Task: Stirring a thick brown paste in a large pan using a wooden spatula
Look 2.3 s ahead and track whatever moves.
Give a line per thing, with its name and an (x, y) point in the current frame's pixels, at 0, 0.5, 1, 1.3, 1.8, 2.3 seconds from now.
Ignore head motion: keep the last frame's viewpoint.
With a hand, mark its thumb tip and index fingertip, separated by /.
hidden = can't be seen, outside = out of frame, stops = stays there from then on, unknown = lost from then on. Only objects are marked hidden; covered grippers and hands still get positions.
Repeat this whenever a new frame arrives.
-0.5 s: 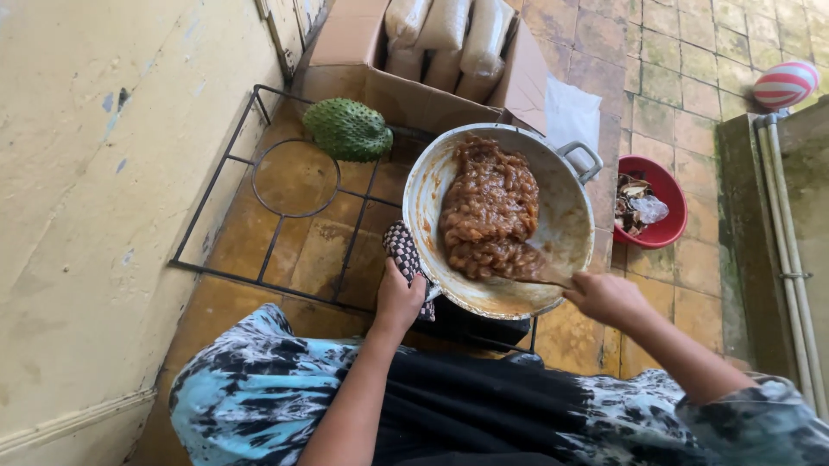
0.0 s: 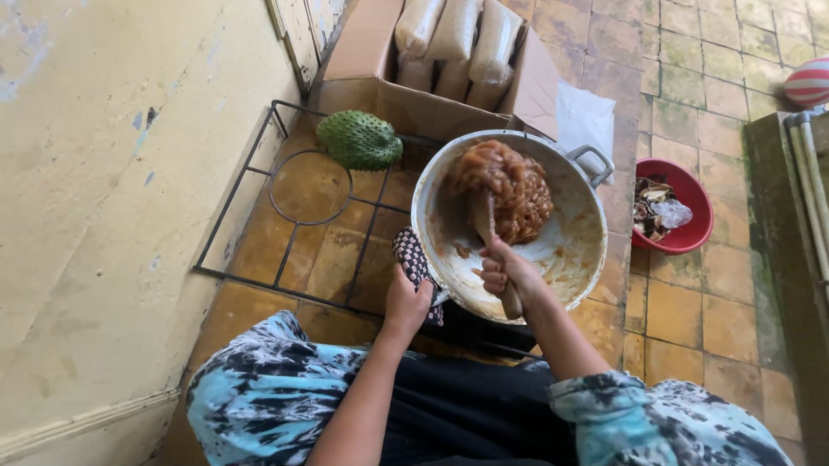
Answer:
wooden spatula: (495, 251) (569, 277) (568, 234) (639, 252) (628, 237) (521, 282)
right hand: (492, 236)/(481, 254) (577, 269)/(555, 277) (554, 265)/(565, 267) (628, 265)/(642, 259) (636, 244)/(645, 242) (512, 294)/(528, 298)

